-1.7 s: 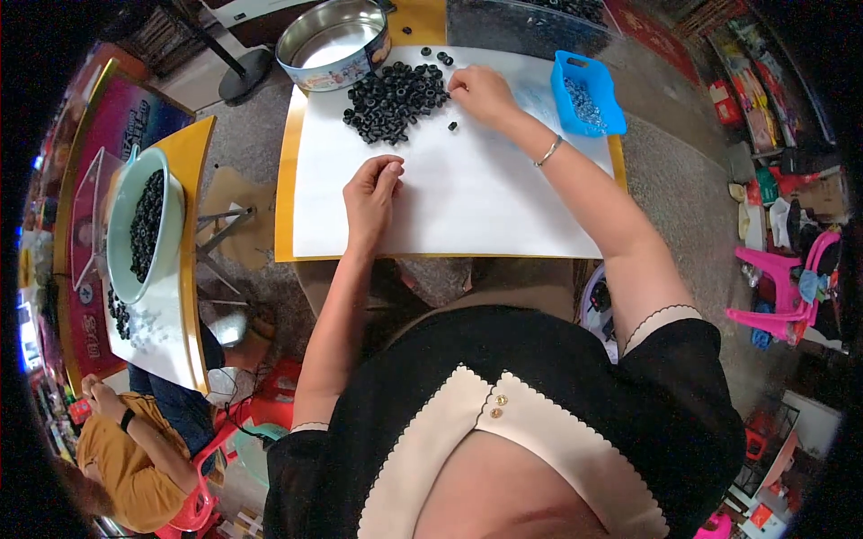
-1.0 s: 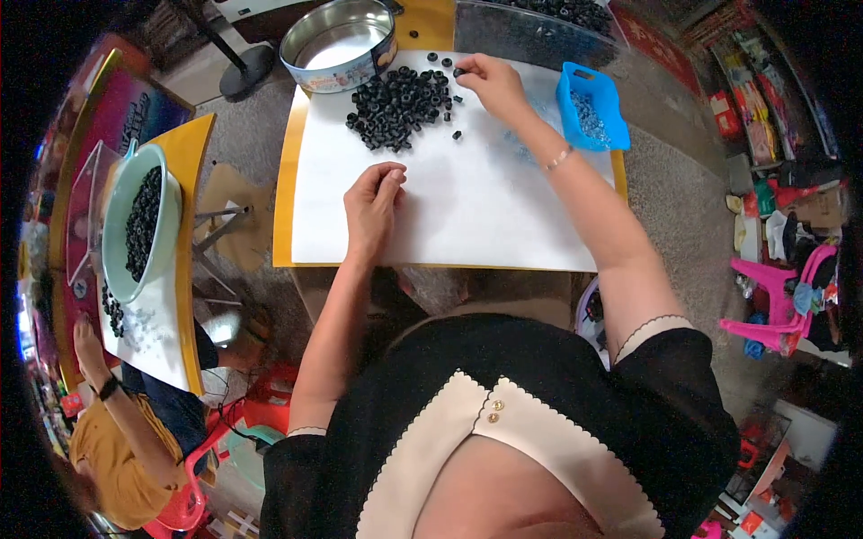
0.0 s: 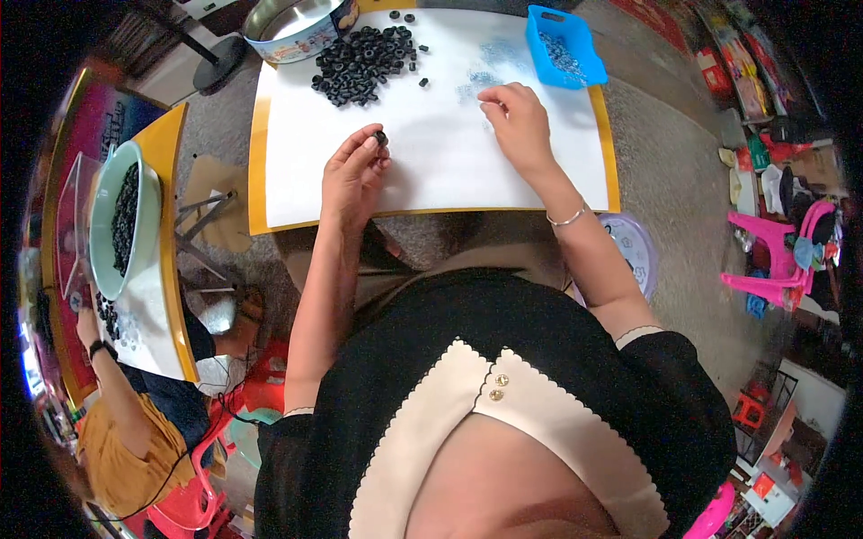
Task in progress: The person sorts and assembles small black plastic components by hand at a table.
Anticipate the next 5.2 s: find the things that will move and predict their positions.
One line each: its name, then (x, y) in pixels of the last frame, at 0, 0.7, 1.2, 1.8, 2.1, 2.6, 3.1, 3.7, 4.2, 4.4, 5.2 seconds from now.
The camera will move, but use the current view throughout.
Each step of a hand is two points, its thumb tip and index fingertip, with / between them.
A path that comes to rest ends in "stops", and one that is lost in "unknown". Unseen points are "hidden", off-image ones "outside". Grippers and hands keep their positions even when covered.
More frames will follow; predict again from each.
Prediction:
black plastic round housing: (380, 137) (386, 139) (430, 134) (421, 151) (394, 136) (389, 129) (406, 135) (409, 141) (415, 150) (417, 153) (437, 83)
small black plastic insert: (423, 82) (423, 82) (423, 82) (423, 82) (421, 91) (417, 106) (416, 130) hidden hidden hidden hidden
tiny metal spring: hidden (459, 102) (435, 131) hidden hidden hidden hidden hidden hidden hidden hidden
left hand: (371, 138)/(380, 127) (378, 142)/(385, 130) (420, 135)/(426, 123) (415, 152)/(424, 142) (384, 139)/(394, 127) (379, 132)/(389, 120) (396, 137)/(403, 126) (400, 140)/(405, 131) (408, 144)/(424, 141) (402, 143)/(421, 143) (398, 128)/(410, 116)
right hand: (486, 104)/(486, 98) (465, 110)/(463, 103) (442, 136)/(437, 127) (434, 140)/(427, 129) (430, 78)/(431, 71) (426, 105)/(414, 101) (426, 127)/(417, 121) (428, 140)/(422, 135) (424, 151)/(422, 142) (427, 158)/(423, 143) (445, 91)/(441, 78)

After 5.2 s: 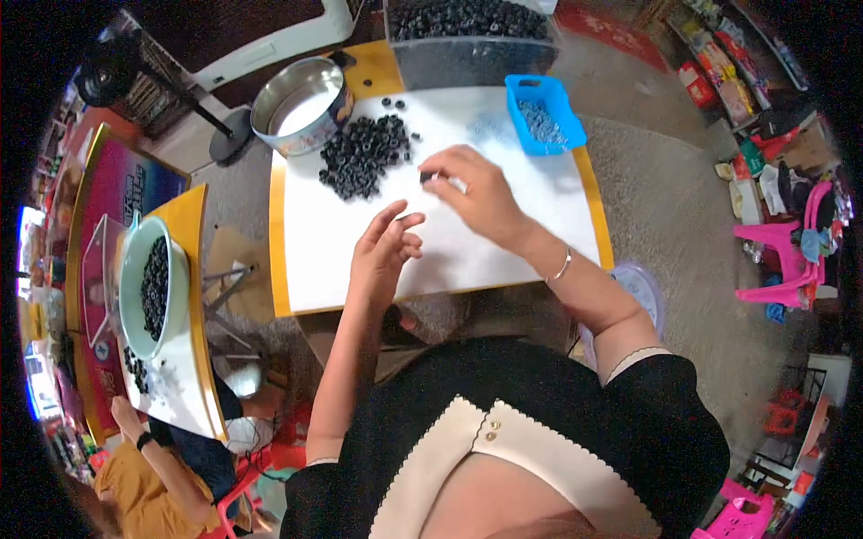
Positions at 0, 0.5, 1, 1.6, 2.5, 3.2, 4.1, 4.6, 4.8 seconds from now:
small black plastic insert: hidden hidden hidden hidden (416, 157) (416, 157) (416, 157) (413, 181) (419, 216)
left hand: (398, 221)/(408, 205) (389, 223)/(393, 218) (397, 222)/(400, 216) (396, 222)/(400, 217) (393, 217)/(406, 204) (405, 228)/(414, 214) stops
right hand: (434, 183)/(429, 171) (410, 16)/(411, 17) (458, 167)/(458, 164) (409, 149)/(405, 143) (461, 204)/(458, 190) (467, 213)/(467, 210) (425, 158)/(429, 155) (419, 186)/(416, 178) (430, 218)/(419, 208)

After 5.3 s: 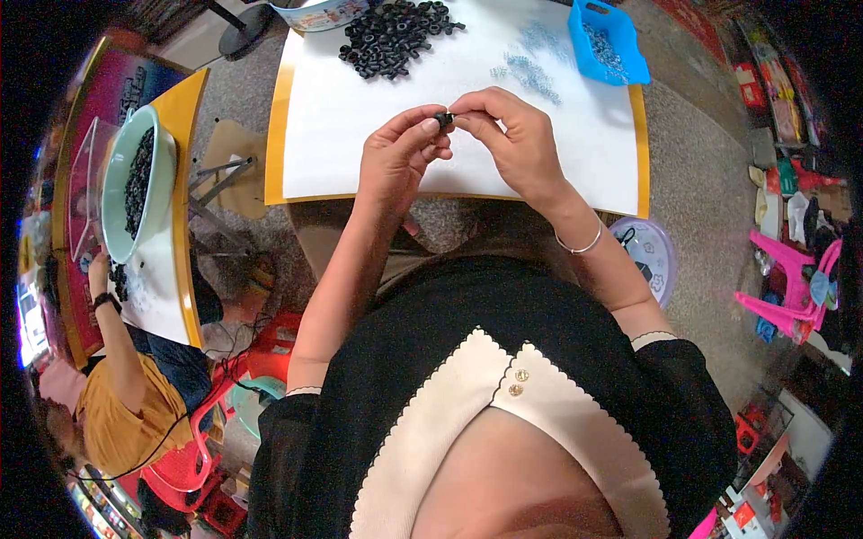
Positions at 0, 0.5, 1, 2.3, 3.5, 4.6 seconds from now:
black plastic round housing: (442, 120) (450, 121) hidden (475, 99) hidden hidden
left hand: (430, 121)/(439, 109) (443, 124)/(447, 109) (449, 128)/(459, 119) (429, 104)/(459, 107) (410, 102)/(418, 103) (413, 105)/(419, 97)
right hand: (463, 119)/(458, 111) (468, 126)/(467, 117) (468, 140)/(467, 129) (483, 106)/(479, 88) (443, 30)/(444, 28) (531, 90)/(533, 89)

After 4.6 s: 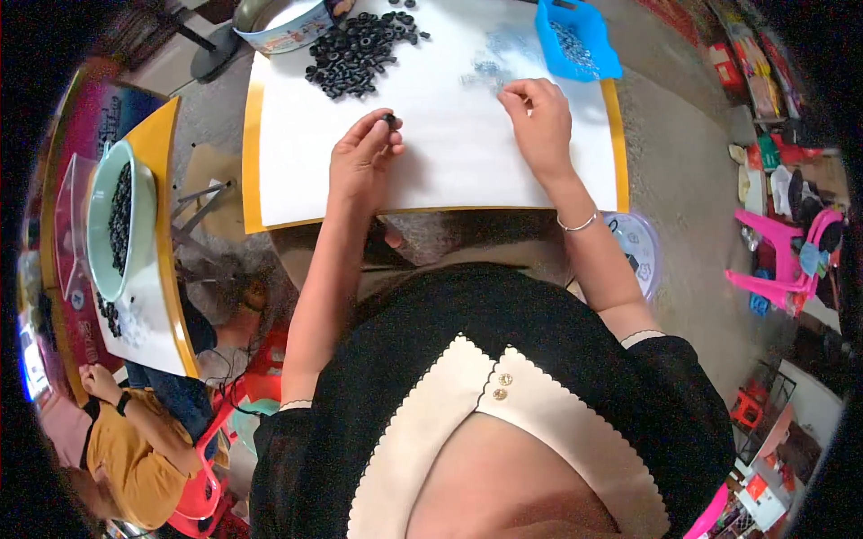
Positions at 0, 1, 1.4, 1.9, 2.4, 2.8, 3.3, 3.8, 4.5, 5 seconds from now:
small black plastic insert: hidden hidden hidden hidden hidden hidden (394, 58) (401, 113) hidden hidden
tiny metal spring: hidden (473, 101) (472, 103) (418, 122) hidden hidden hidden hidden hidden hidden
left hand: (384, 122)/(390, 112) (383, 127)/(391, 115) (383, 128)/(391, 116) (392, 126)/(401, 113) (400, 133)/(410, 122) (383, 125)/(398, 114) (373, 124)/(389, 110) (381, 119)/(392, 107) (386, 120)/(395, 110) (395, 122)/(403, 110)
right hand: (502, 96)/(504, 94) (482, 108)/(486, 104) (477, 109)/(483, 107) (430, 123)/(421, 113) (413, 134)/(417, 129) (412, 107)/(413, 107) (404, 61)/(402, 55) (406, 114)/(406, 107) (411, 113)/(406, 106) (415, 124)/(416, 118)

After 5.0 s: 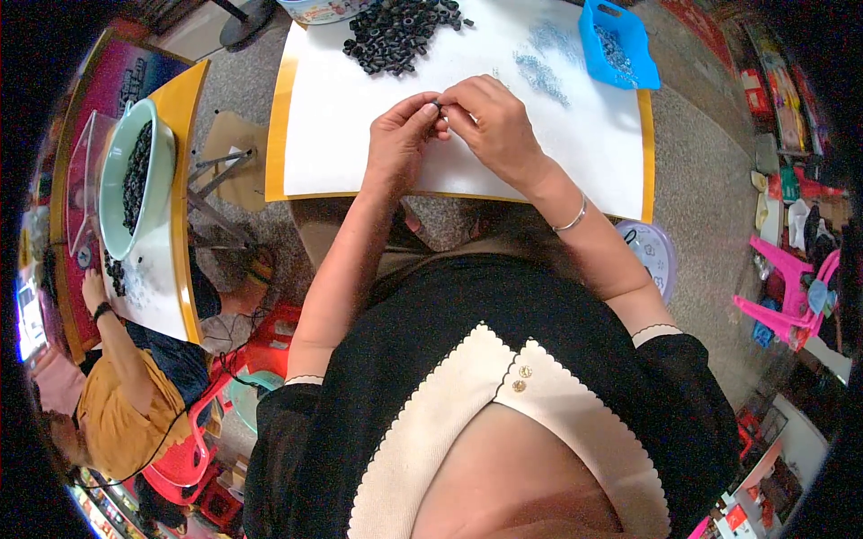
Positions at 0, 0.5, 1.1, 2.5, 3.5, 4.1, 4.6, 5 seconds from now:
left hand: (431, 105)/(439, 95) (429, 103)/(446, 105) (425, 102)/(442, 107) (396, 90)/(432, 89) (409, 100)/(424, 89) (395, 100)/(413, 84) stops
right hand: (453, 109)/(454, 103) (445, 117)/(445, 105) (439, 122)/(441, 109) outside (441, 101)/(430, 87) (540, 111)/(534, 102) (535, 110)/(530, 102) (510, 98)/(516, 92)

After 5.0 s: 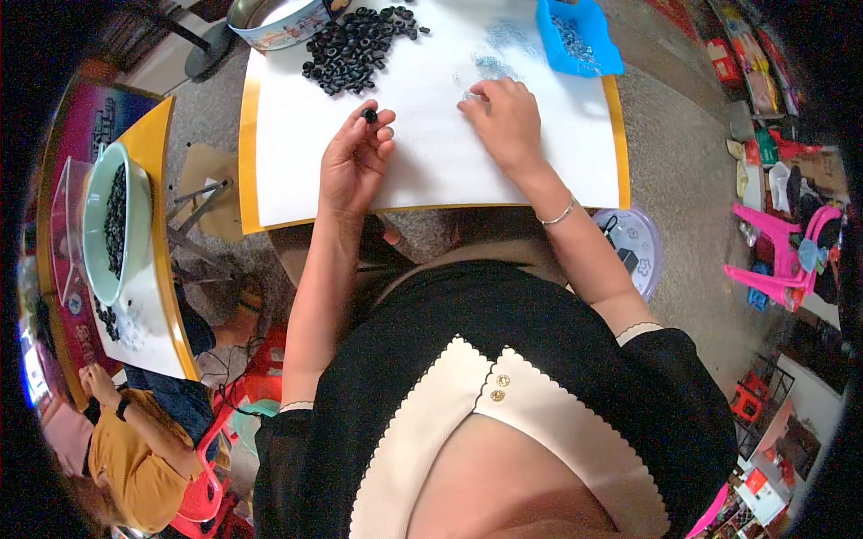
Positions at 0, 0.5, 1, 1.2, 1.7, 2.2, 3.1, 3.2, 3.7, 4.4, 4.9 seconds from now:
black plastic round housing: (369, 116) (382, 116) (423, 109) (423, 109) (427, 117) (426, 120) (424, 126) (424, 128) (386, 123) (360, 113) (385, 113)
small black plastic insert: hidden hidden hidden hidden hidden hidden hidden hidden hidden (388, 88) (410, 103)
tiny metal spring: (467, 96) (471, 93) (444, 104) (446, 105) (447, 107) (448, 108) (432, 127) (431, 129) hidden hidden hidden
left hand: (355, 121)/(371, 103) (369, 121)/(384, 105) (438, 108)/(438, 101) (438, 106)/(436, 104) (426, 102)/(435, 115) (434, 104)/(441, 111) (411, 123)/(425, 113) (411, 125)/(423, 115) (379, 127)/(396, 115) (344, 117)/(361, 104) (367, 117)/(387, 104)
right hand: (473, 100)/(479, 94) (481, 96)/(472, 91) (457, 102)/(446, 103) (456, 104)/(446, 109) (469, 92)/(468, 83) (461, 108)/(457, 98) (442, 131)/(440, 120) (438, 134)/(439, 122) (398, 122)/(391, 101) (393, 90)/(390, 85) (421, 106)/(409, 97)

